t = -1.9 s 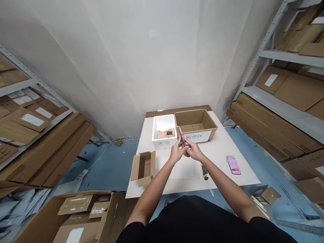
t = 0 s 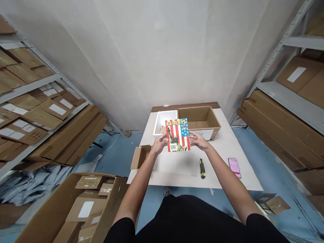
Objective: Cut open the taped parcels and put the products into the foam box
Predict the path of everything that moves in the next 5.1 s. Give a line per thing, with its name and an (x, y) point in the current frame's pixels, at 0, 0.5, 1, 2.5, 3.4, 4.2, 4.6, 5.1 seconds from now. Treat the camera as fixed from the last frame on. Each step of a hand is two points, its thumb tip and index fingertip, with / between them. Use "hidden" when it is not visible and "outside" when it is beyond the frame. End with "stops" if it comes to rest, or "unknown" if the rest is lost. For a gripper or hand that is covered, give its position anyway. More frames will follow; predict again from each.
American flag printed product pack: (178, 135) (172, 130) (167, 130) stops
translucent white wrapping: (176, 165) (176, 165) (176, 165) (184, 162) hidden (195, 157) (268, 200) (269, 213)
small open cardboard box: (141, 157) (141, 157) (141, 157) (141, 157) (151, 159) (196, 152) (275, 196) (272, 212)
left hand: (169, 140)/(169, 132) (160, 131)/(161, 125) (159, 125)/(158, 123) (176, 167)/(178, 165) (146, 175)/(146, 168) (186, 168)/(189, 168) (266, 209)/(273, 212) (266, 197)/(278, 196)
right hand: (189, 141)/(186, 131) (175, 131)/(176, 125) (174, 127)/(176, 125) (181, 158)/(182, 158) unknown

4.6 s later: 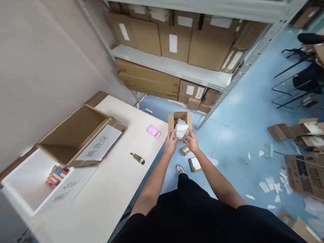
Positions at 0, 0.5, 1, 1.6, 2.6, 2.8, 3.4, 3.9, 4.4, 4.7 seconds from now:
translucent white wrapping: (181, 129) (188, 131) (195, 134) stops
small open cardboard box: (180, 125) (187, 131) (193, 136) stops
taped brown cardboard parcel: hidden hidden hidden hidden outside outside outside outside (90, 210) (93, 199)
left hand: (176, 141)/(179, 138) (171, 137)/(173, 130) (105, 209)/(91, 205) outside unknown
right hand: (184, 140)/(182, 139) (182, 131)/(180, 127) (107, 196)/(99, 193) outside outside outside outside outside (91, 202)/(88, 186) (96, 197)/(101, 185)

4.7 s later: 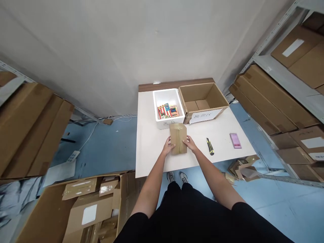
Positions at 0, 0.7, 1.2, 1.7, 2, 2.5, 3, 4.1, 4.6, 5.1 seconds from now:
taped brown cardboard parcel: (178, 138) (184, 142) (186, 143) (189, 144) (190, 143) (189, 144) (189, 143) (191, 142) (186, 143) (186, 144)
black and yellow utility knife: (210, 146) (210, 146) (210, 146) (209, 146) (199, 134) (188, 138) (188, 141) (207, 141) (201, 138) (205, 147)
left hand: (175, 145)/(171, 136) (183, 156)/(174, 142) (184, 152)/(179, 134) (190, 152)/(180, 137) (192, 152)/(181, 137) (191, 152)/(183, 137) (191, 152)/(182, 137) (192, 150)/(182, 138) (194, 154)/(195, 146) (193, 155)/(193, 146)
right hand: (183, 140)/(185, 135) (193, 149)/(190, 141) (207, 146)/(206, 137) (208, 149)/(209, 144) (199, 139)/(198, 131) (190, 141)/(186, 135) (190, 143)/(187, 138) (204, 147)/(207, 138) (197, 143)/(201, 135) (204, 148)/(206, 150)

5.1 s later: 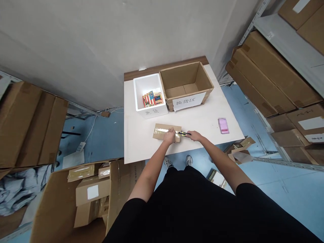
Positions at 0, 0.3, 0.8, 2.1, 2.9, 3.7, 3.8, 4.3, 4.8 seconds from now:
taped brown cardboard parcel: (168, 133) (167, 133) (167, 132) (167, 133) (176, 134) (165, 135) stops
black and yellow utility knife: (186, 134) (188, 134) (190, 137) (185, 135) (187, 133) (181, 129) (181, 132) stops
left hand: (175, 143)/(176, 134) (175, 143)/(175, 134) (177, 136)/(175, 128) (175, 132)/(174, 124) (169, 146)/(178, 139) (175, 145)/(172, 134) stops
right hand: (185, 136)/(188, 137) (184, 136)/(190, 138) (189, 136)/(191, 142) (181, 136)/(185, 135) (181, 135)/(187, 133) (180, 130)/(183, 131) (180, 133)/(184, 135) (182, 135)/(186, 135) (180, 136)/(186, 137)

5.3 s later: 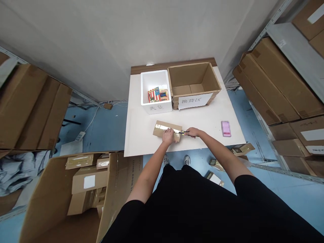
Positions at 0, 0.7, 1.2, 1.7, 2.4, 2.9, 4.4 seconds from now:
taped brown cardboard parcel: (168, 132) (167, 131) (168, 131) (167, 133) (174, 134) (163, 134) (169, 130)
black and yellow utility knife: (186, 132) (189, 139) (184, 138) (197, 139) (186, 124) (174, 131) (166, 123)
left hand: (175, 143)/(174, 133) (174, 135)/(174, 129) (175, 132)/(174, 123) (175, 131)/(174, 124) (173, 138)/(167, 128) (159, 135)/(156, 131) (169, 136)/(163, 125)
right hand: (183, 135)/(189, 137) (186, 138)/(190, 143) (183, 139)/(184, 136) (193, 139)/(196, 138) (181, 123)/(184, 125) (171, 129)/(172, 132) (164, 126)/(165, 120)

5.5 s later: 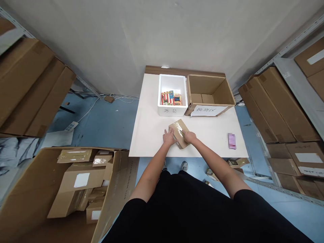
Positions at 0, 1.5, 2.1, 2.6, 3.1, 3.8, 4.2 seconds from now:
black and yellow utility knife: (184, 134) (199, 135) (196, 133) (197, 136) (199, 141) (198, 140) (201, 142)
left hand: (180, 141)/(174, 128) (187, 145)/(182, 135) (188, 147)/(188, 138) (188, 148)/(189, 138) stops
right hand: (180, 135)/(182, 131) (193, 137)/(200, 130) (194, 133)/(194, 130) (196, 138)/(198, 138) (197, 141)/(199, 144) stops

